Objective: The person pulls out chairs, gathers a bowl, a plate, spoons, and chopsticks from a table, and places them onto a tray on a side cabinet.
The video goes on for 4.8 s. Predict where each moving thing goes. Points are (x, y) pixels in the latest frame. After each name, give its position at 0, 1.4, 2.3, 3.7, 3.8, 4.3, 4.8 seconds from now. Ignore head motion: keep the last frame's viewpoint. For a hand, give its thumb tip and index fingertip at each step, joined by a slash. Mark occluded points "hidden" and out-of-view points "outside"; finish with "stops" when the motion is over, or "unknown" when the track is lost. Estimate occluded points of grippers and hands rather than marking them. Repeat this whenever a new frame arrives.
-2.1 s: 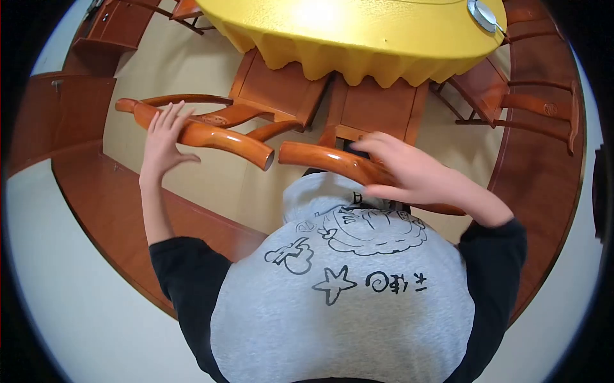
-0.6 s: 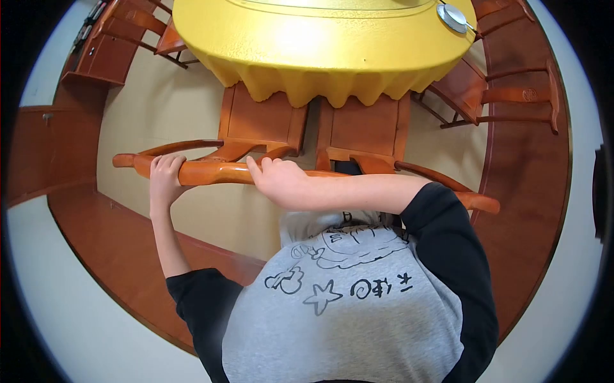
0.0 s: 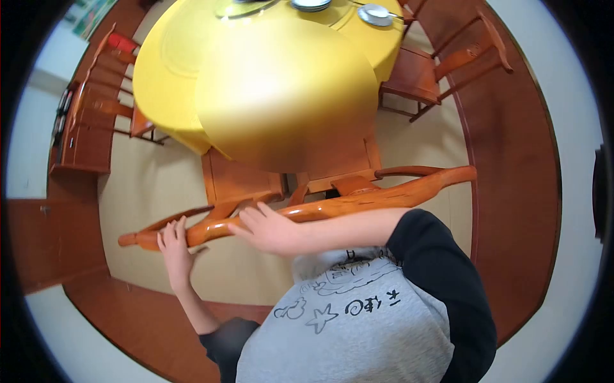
left hand: (203, 248)/(183, 220) (496, 146)/(494, 127) (509, 59)/(504, 50) (482, 17)/(478, 19) (485, 20)/(480, 20) (483, 18)/(478, 21) (477, 18)/(477, 24)
right hand: (258, 241)/(235, 224) (485, 234)/(483, 235) (526, 134)/(526, 137) outside outside outside outside

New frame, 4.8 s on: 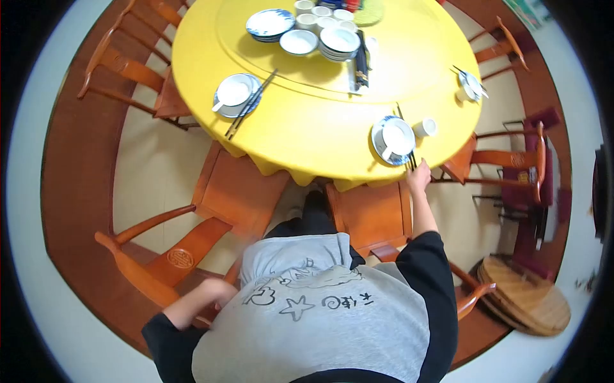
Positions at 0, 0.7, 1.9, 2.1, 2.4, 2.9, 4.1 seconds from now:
pair of black chopsticks: (406, 139) (435, 133) (381, 65) (372, 46) (375, 49) (353, 27) (367, 22)
pair of black chopsticks: (251, 104) (264, 91) (381, 61) (373, 43) (375, 46) (353, 24) (367, 22)
left hand: (233, 318)/(229, 312) (244, 125)/(235, 124) (299, 125)/(294, 111) (304, 100)/(299, 78) (328, 100)/(323, 81) (292, 73)/(296, 51) (273, 42)/(292, 32)
right hand: (410, 170)/(424, 159) (421, 162)/(428, 160) (368, 80)/(375, 85) (369, 63)/(376, 67) (372, 69)/(377, 65) (349, 39)/(355, 33) (330, 64)/(354, 65)

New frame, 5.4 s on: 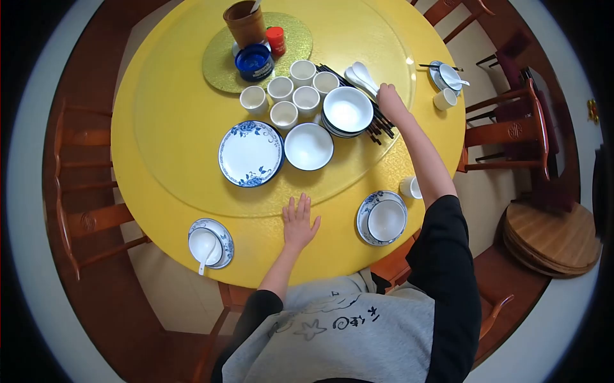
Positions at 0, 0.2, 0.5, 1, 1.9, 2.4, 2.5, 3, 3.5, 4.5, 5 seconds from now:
white ceramic spoon: (365, 77) (356, 78) (359, 76) (367, 86) (363, 91) stops
white ceramic spoon: (206, 252) (206, 252) (206, 252) (206, 252) (239, 231) (378, 95) (369, 80) (361, 83) (365, 82) (375, 102) (375, 102)
small white bowl: (205, 245) (205, 245) (205, 245) (205, 245) (205, 245) (205, 245) (205, 245) (221, 257) (227, 254) (314, 156) (314, 151)
left hand: (317, 218)/(307, 198) (317, 220)/(307, 201) (319, 223)/(311, 203) (321, 238)/(316, 218) (244, 266)/(242, 266) (252, 244)/(240, 238) (219, 258)/(207, 259) (219, 275)/(226, 277) (229, 265)/(225, 260) (301, 169)/(294, 177) (303, 163)/(293, 172)
right hand: (381, 96)/(382, 92) (374, 94)/(374, 91) (375, 92)/(375, 88) (383, 104)/(386, 102) (273, 256)/(278, 247) (367, 121)/(376, 119) (371, 98)/(378, 95) (373, 90)/(373, 91) (374, 93)/(382, 93) (332, 162)/(338, 167) (330, 156)/(337, 162)

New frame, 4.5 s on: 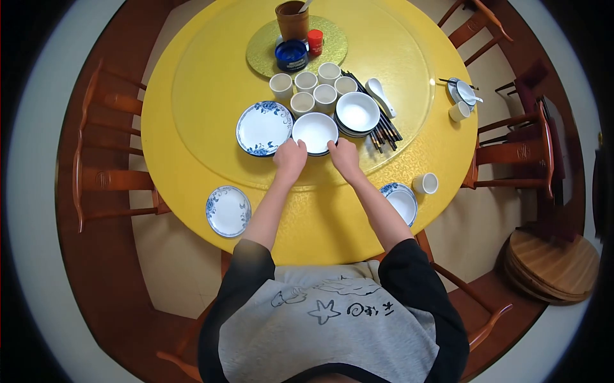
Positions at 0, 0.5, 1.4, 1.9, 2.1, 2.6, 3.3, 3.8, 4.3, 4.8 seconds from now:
small white bowl: (402, 206) (402, 206) (395, 198) (355, 114) (354, 114) (357, 112) (351, 115) stops
blue floral plate: (228, 212) (228, 212) (227, 205) (230, 209) (227, 208) (255, 123) (253, 115) (258, 117) stops
blue floral plate: (398, 203) (398, 203) (398, 203) (398, 203) (398, 203) (398, 203) (398, 194) (404, 197) (400, 200) (305, 176)
left hand: (300, 139)/(294, 147) (304, 138)/(294, 145) (215, 218)/(218, 224) (221, 224)/(221, 226) (214, 224)/(214, 225) (237, 137)/(237, 138) (237, 131)/(231, 138) (244, 133)/(234, 139) (268, 149)/(262, 155) (267, 177)/(275, 182)
right hand: (330, 141)/(335, 149) (330, 137)/(336, 146) (401, 208)/(402, 208) (373, 118)/(374, 122) (373, 118)/(374, 116) (375, 116)/(376, 119) (413, 209)/(424, 209) (415, 213)/(419, 216) (413, 217)/(415, 217) (338, 190)/(335, 181)

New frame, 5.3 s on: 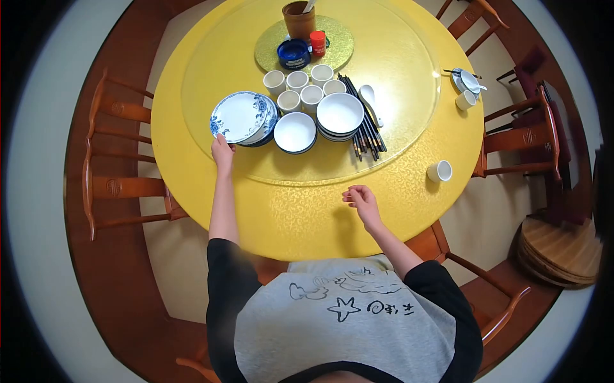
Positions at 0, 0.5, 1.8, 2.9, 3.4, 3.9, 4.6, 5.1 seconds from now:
blue floral plate: (239, 117) (245, 113) (419, 47) stops
white teacup: (439, 171) (439, 171) (439, 171) (439, 171) (439, 171) (439, 171) (440, 171) (415, 244)
glass turntable: (309, 77) (309, 77) (312, 75) (322, 76) (320, 78) (320, 82) (311, 84) (311, 84)
left hand: (218, 132)/(229, 140) (225, 128)/(234, 134) (247, 137)/(257, 154) (327, 174)/(321, 154) (306, 178)/(288, 160) (305, 181)/(319, 160) (337, 180)/(350, 163) (388, 251)/(382, 214)
right hand: (352, 190)/(350, 189) (367, 179)/(364, 178) (389, 146)/(387, 148) (370, 173)/(370, 172) (382, 204)/(379, 202) (414, 191)/(414, 191) (429, 172)/(446, 162) (408, 246)/(425, 233)

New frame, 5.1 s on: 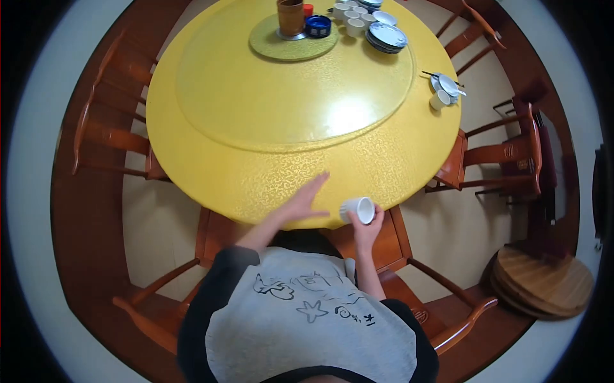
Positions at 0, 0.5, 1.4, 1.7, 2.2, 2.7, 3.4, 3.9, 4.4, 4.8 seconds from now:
wooden chair: (206, 259) (206, 259) (206, 259) (206, 259) (203, 319) (200, 334) (230, 343) (254, 350) (266, 329) (284, 330)
white teacup: (358, 211) (317, 233) (425, 103) (433, 110) (434, 142) (434, 142) (434, 142) (434, 142) hidden hidden
left hand: (328, 214)/(325, 174) (302, 261)/(291, 226) (225, 288)/(212, 272) (211, 340)/(196, 333) (164, 349)/(167, 351) (147, 330)/(147, 321) (181, 339)/(176, 331) (201, 347)/(195, 339) (205, 343)/(210, 329) (306, 358)/(312, 347)
right hand: (351, 212)/(372, 203) (307, 235)/(330, 222) (417, 102)/(432, 103) (420, 108)/(441, 112) (252, 320)/(245, 302) (218, 366)/(215, 368) (268, 366)/(267, 361) (295, 367)/(294, 361) (322, 346)/(320, 336) (395, 370)/(389, 360)

